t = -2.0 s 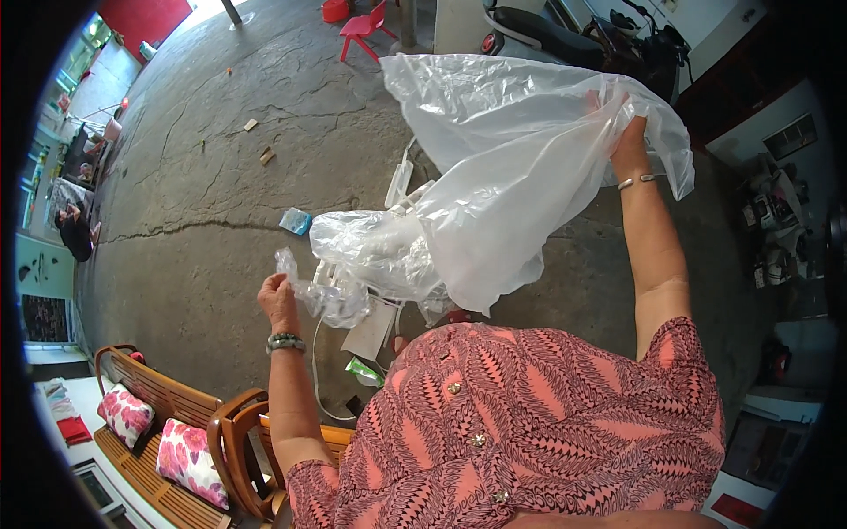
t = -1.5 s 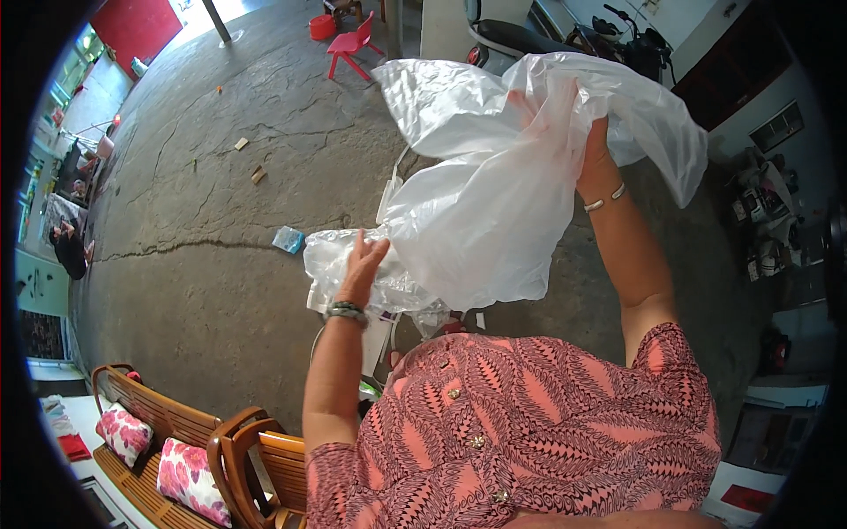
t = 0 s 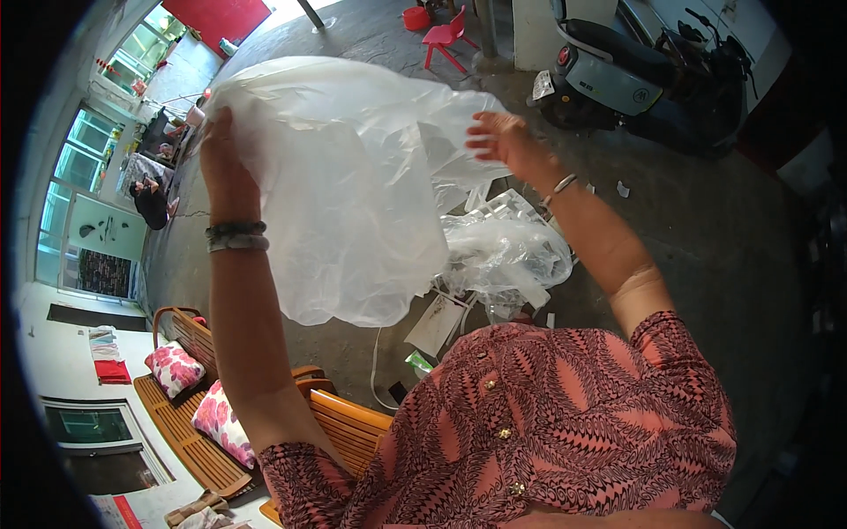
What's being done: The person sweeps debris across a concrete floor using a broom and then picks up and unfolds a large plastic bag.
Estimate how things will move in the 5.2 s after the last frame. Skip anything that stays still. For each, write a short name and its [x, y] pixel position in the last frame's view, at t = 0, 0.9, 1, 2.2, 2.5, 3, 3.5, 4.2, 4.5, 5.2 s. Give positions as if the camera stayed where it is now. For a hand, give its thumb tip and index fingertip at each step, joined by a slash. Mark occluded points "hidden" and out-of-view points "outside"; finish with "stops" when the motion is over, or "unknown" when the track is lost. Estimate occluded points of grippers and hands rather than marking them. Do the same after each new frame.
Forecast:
large translucent plastic bag: [347, 179] [417, 146] [426, 140] [563, 121] [620, 123] [699, 167] [714, 237] [517, 132] [446, 129] [404, 167]
left hand: [221, 108]/[234, 92] [271, 110]/[264, 106] [280, 107]/[269, 108] [460, 195]/[406, 179] [496, 180]/[493, 173] [502, 194]/[488, 147] [486, 132]/[489, 127] [242, 199]/[241, 198] [405, 182]/[400, 162] [266, 208]/[265, 194]
right hand: [484, 123]/[474, 119] [573, 59]/[563, 56] [578, 34]/[570, 31] outside unknown

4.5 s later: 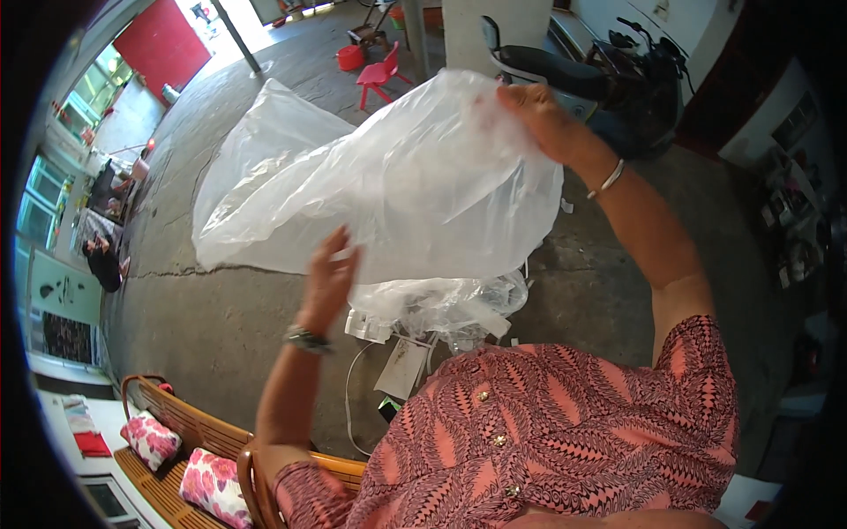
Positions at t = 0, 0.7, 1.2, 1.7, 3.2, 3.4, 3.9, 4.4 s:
large translucent plastic bag: [390, 192] [349, 227] [349, 242] [349, 270] [380, 291] [367, 298] [274, 260] [289, 259]
left hand: [353, 246]/[345, 224] [218, 286]/[214, 271] [378, 389]/[379, 374] [314, 369]/[328, 347] [348, 326]/[349, 314] [368, 330]/[364, 316] [260, 320]/[243, 312] [308, 310]/[306, 304]
right hand: [497, 93]/[479, 110] [451, 276]/[435, 261] [379, 301]/[381, 284] [394, 383]/[371, 383] [453, 288]/[450, 272] [395, 330]/[380, 320] [455, 312]/[447, 302] [461, 284]/[459, 264]

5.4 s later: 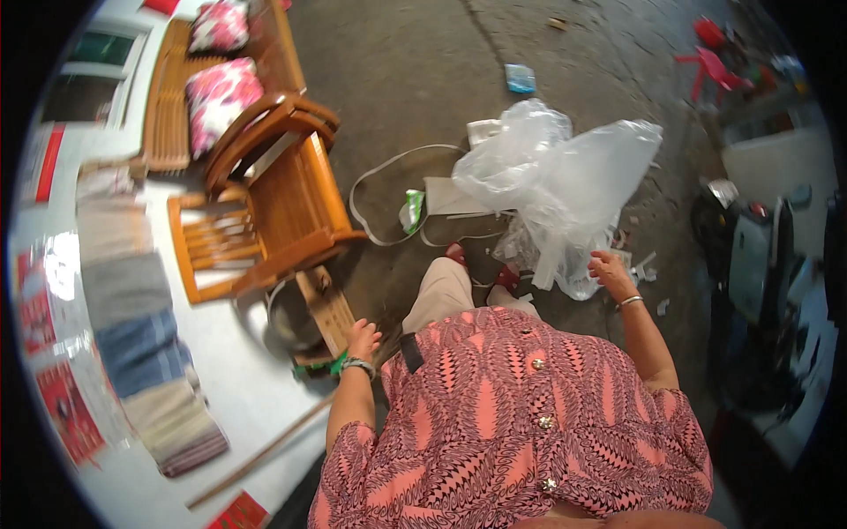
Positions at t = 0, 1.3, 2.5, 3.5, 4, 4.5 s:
straw broom with wooden handle: [294, 426] [287, 433] [335, 500] [371, 479] [478, 526] [499, 419]
green and white wrapper: [413, 210] [413, 210] [413, 210] [413, 210] [441, 176] [499, 109]
long white plastic strap: [360, 183] [360, 183] [360, 183] [360, 183] [373, 199] [498, 103]
left hand: [371, 324]/[365, 319] [257, 455]/[265, 460] [426, 423]/[418, 410] [450, 374]/[452, 361] [511, 314]/[523, 307] [483, 331]/[492, 327]
right hand: [593, 260]/[590, 255] [405, 285]/[417, 269] unknown

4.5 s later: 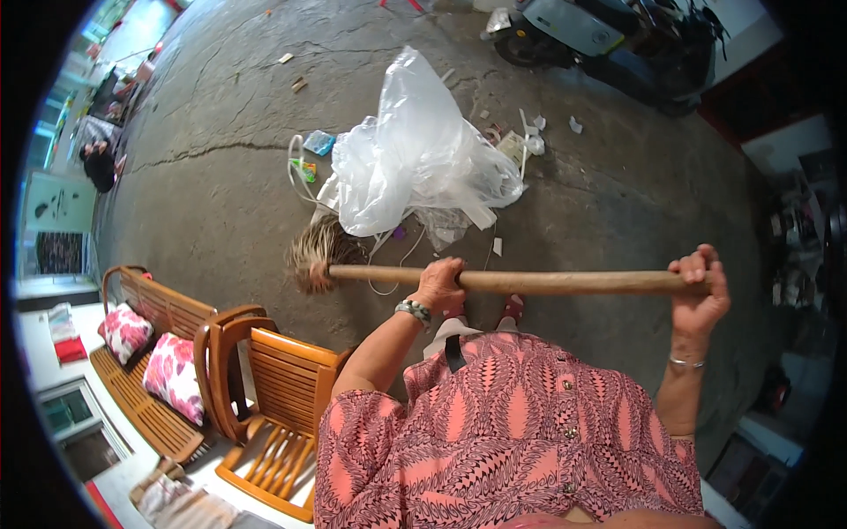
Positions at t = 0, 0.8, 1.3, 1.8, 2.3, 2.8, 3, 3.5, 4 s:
large translucent plastic bag: [404, 145] [404, 145] [404, 145] [425, 139] [362, 72] [346, 49] stops
straw broom with wooden handle: [470, 280] [580, 391] [588, 414] [498, 322] [449, 294] [505, 363] [554, 393] [507, 386] [434, 330]
crumpled clear plastic sheet: [470, 179] [470, 179] [470, 179] [483, 171] [403, 96] [363, 96] stops
flat white cardboard piece: [333, 235] [333, 235] [333, 235] [333, 235] [333, 235] [333, 235] [333, 235] [333, 235] [259, 231]
green and white wrapper: [300, 168] [293, 184] stops
long white plastic strap: [292, 165] [278, 221] [278, 221] [278, 221] [278, 221] [278, 221] [278, 221] [278, 221] [243, 255]
white molded packaging tray: hidden hidden hidden hidden [325, 156] [308, 150] stops
large white plastic packaging tray: hidden hidden hidden [507, 141] [440, 82] [404, 78] stops
thin white cord: [394, 280] [394, 280] [394, 280] [387, 253] [382, 216] [378, 179] [377, 170] stops
left hand: [462, 284]/[463, 274] [620, 425]/[623, 413] [599, 442]/[601, 436] [480, 321]/[478, 312] [449, 309]/[445, 303] [532, 398]/[530, 390] [586, 431]/[588, 427] [519, 406]/[520, 400] [440, 340]/[441, 333]
right hand: [719, 268]/[709, 250] [794, 408]/[795, 401] unknown

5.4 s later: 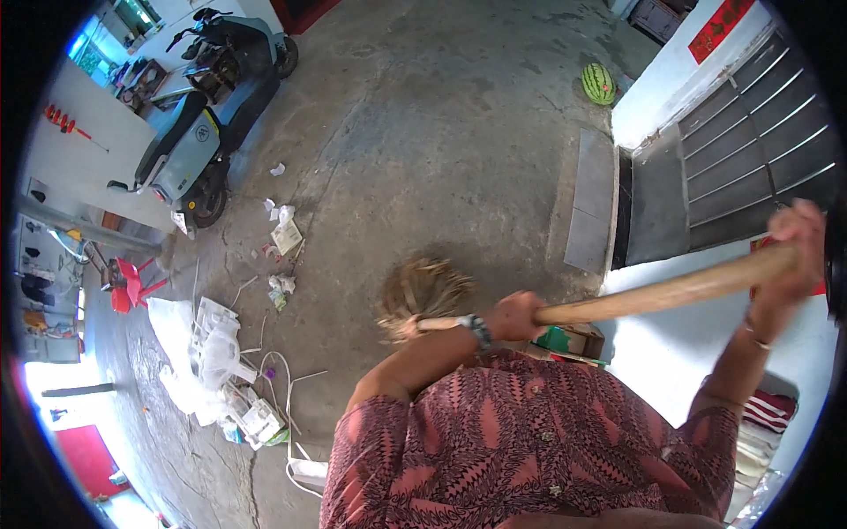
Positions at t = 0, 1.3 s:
straw broom with wooden handle: [549, 315] [297, 123]
left hand: [543, 330]/[540, 318] [347, 137]/[347, 135]
right hand: [777, 215]/[770, 191] outside

